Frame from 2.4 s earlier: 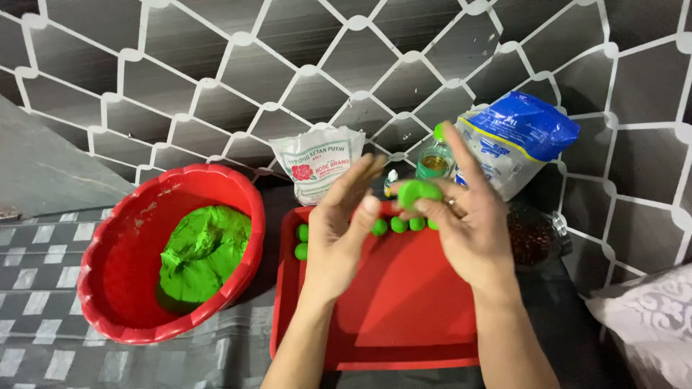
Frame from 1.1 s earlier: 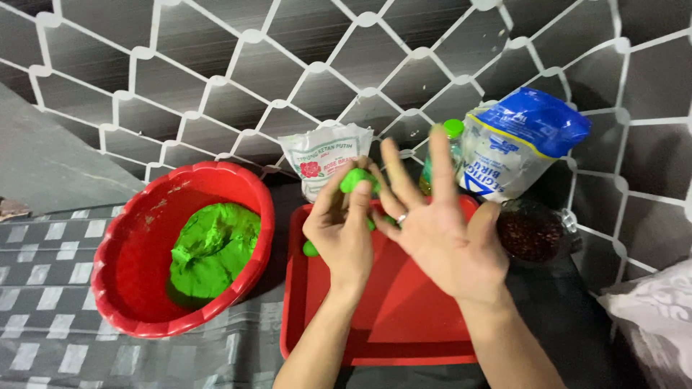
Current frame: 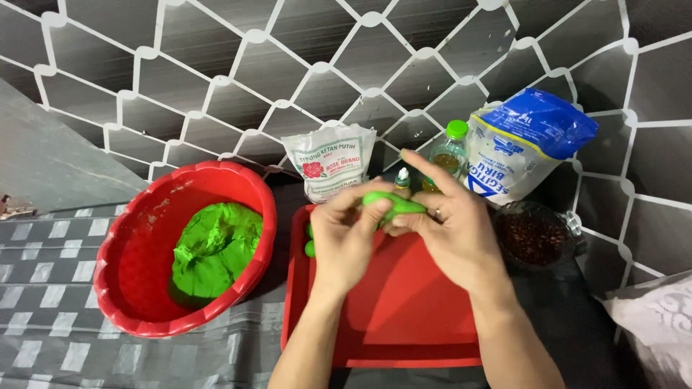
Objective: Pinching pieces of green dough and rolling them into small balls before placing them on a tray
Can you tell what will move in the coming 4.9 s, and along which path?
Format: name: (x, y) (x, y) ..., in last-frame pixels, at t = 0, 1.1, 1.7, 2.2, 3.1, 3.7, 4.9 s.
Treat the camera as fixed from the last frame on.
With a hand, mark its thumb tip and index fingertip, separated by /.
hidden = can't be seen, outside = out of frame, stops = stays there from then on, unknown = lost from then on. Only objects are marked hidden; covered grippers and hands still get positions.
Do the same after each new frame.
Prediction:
hand-sized piece of green dough: (391, 205) (403, 188) (421, 173) (338, 189) (393, 215) (359, 187) (387, 208)
left hand: (388, 201)/(390, 189) (385, 216)/(387, 154) (386, 193)/(409, 161) (328, 185)/(349, 178) (390, 208)/(401, 203) (364, 188)/(361, 165) (386, 198)/(391, 185)
right hand: (394, 214)/(403, 152) (404, 196)/(413, 148) (430, 178)/(450, 133) (402, 201)/(413, 159) (398, 219)/(406, 154) (457, 213)/(432, 135) (395, 209)/(401, 161)

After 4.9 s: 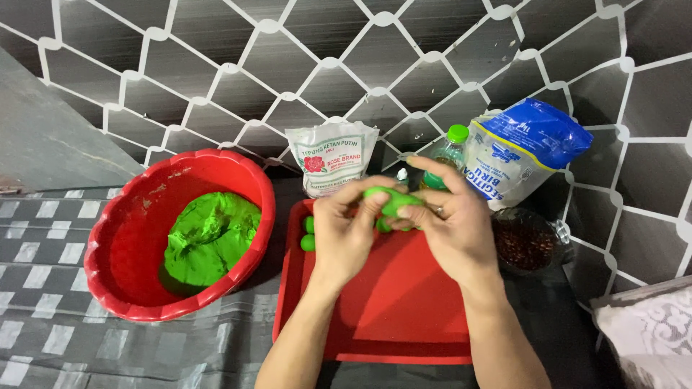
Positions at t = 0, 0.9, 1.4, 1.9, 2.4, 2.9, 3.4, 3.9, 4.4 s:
hand-sized piece of green dough: (393, 202) (398, 192) (411, 206) (406, 167) (361, 185) (411, 196) (403, 193) (404, 199) (370, 182)
left hand: (393, 192)/(399, 179) (390, 207)/(404, 161) (413, 212)/(428, 181) (402, 195)/(398, 154) (343, 189)/(387, 186) (420, 228)/(411, 163) (388, 191)/(407, 174) (387, 187)/(399, 179) (365, 184)/(378, 165)
right hand: (400, 204)/(408, 158) (398, 198)/(399, 155) (403, 211)/(427, 150) (434, 212)/(437, 145) (407, 199)/(405, 156) (411, 194)/(412, 154) (422, 208)/(407, 146) (404, 202)/(414, 154) (481, 206)/(450, 139)

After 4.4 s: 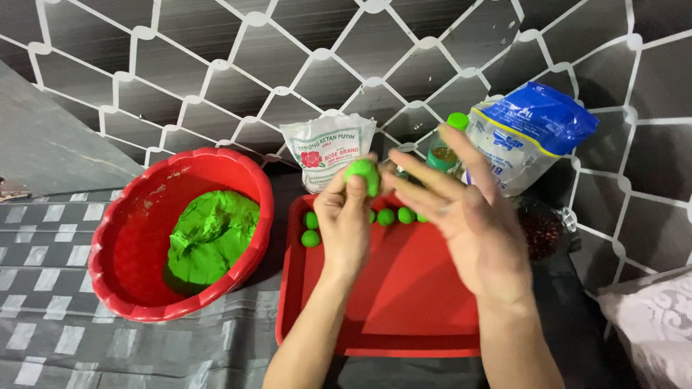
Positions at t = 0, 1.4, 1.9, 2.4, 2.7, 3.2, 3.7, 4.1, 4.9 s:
hand-sized piece of green dough: (363, 176) hidden hidden hidden hidden hidden hidden hidden (357, 232)
left hand: (358, 179)/(372, 159) (352, 195)/(362, 123) (384, 209)/(401, 144) (366, 212)/(373, 158) (387, 244)/(391, 163) (367, 202)/(362, 148) (394, 252)/(392, 172) (378, 221)/(375, 154) (321, 182)/(374, 228)
right hand: (471, 200)/(442, 129) (375, 340)/(376, 193) (385, 287)/(408, 198) (387, 229)/(438, 164) (445, 207)/(442, 141) (382, 314)/(387, 228) (397, 239)/(388, 228) (381, 307)/(377, 243) (451, 249)/(422, 215)

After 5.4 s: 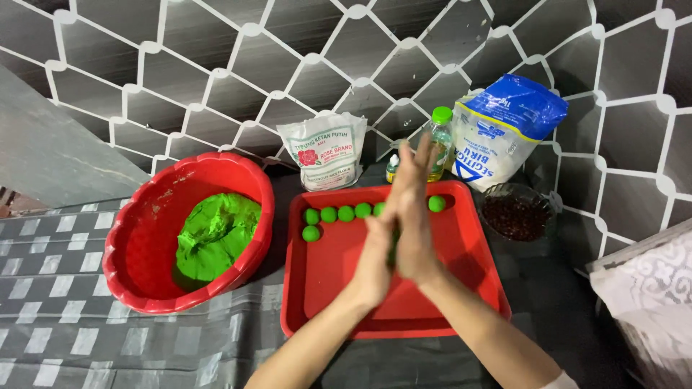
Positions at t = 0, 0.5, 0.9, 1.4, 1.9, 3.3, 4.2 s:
hand-sized piece of green dough: (394, 242) (375, 232) (362, 226) (390, 228) (373, 230) (365, 220) hidden
left hand: (366, 195)/(381, 146) (334, 188)/(354, 143) (322, 187)/(332, 124) (365, 204)/(366, 148) (366, 190)/(373, 151) (323, 173)/(373, 125) (340, 158)/(355, 122)
right hand: (414, 185)/(414, 134) (396, 185)/(398, 117) (348, 209)/(392, 140) (389, 216)/(394, 139) (366, 179)/(379, 116) (385, 144)/(381, 102) (365, 171)/(355, 127)

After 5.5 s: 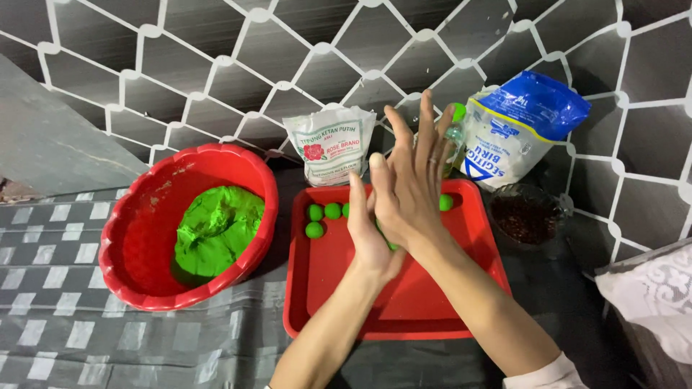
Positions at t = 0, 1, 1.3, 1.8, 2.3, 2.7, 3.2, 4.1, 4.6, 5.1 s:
hand-sized piece of green dough: (386, 237) (372, 202) (402, 188) (399, 175) (407, 168) (397, 174) (397, 175) (408, 177) (403, 170) (401, 176)
left hand: (351, 171)/(408, 148) (292, 153)/(346, 116) (412, 195)/(403, 158) (407, 177)/(394, 147) (401, 168)/(391, 141) (392, 164)/(390, 155) (392, 166)/(385, 153) (409, 173)/(397, 150) (400, 165)/(395, 151) (396, 163)/(391, 151)
right hand: (419, 134)/(397, 99) (375, 204)/(381, 169) (402, 190)/(412, 152) (400, 186)/(409, 146) (404, 180)/(415, 141) (405, 180)/(411, 145) (404, 181)/(410, 149) (413, 177)/(422, 145) (405, 179)/(420, 139) (403, 179)/(411, 144)

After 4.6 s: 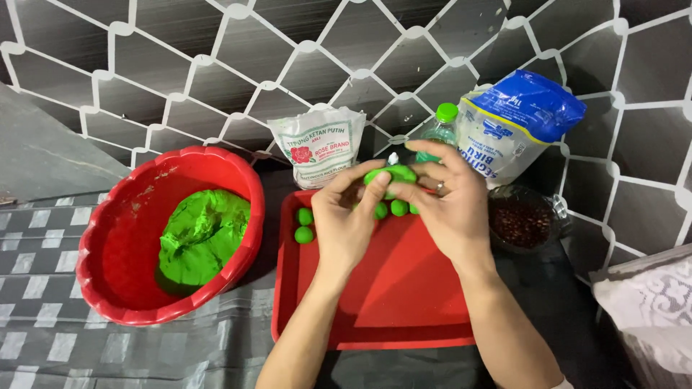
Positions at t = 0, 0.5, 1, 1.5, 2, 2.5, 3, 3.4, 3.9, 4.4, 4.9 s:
hand-sized piece of green dough: (390, 179) (388, 185) (387, 188) (395, 188) (392, 174) (393, 177) (400, 187) (407, 182) (393, 195) (398, 190) (414, 183)
left hand: (386, 175)/(381, 159) (382, 172)/(378, 158) (383, 176)/(373, 164) (396, 184)/(387, 166) (392, 181)/(371, 146) (395, 179)/(384, 154) (385, 173)/(393, 159) (406, 188)/(396, 162) (390, 178)/(386, 170) (392, 182)/(381, 167) (393, 190)/(415, 177)
right hand: (393, 188)/(407, 145) (390, 189)/(398, 151) (386, 195)/(397, 154) (405, 188)/(409, 154) (402, 181)/(416, 142) (405, 184)/(413, 151) (396, 199)/(401, 155) (409, 184)/(415, 153) (401, 194)/(399, 158) (408, 186)/(412, 147) (424, 174)/(426, 149)

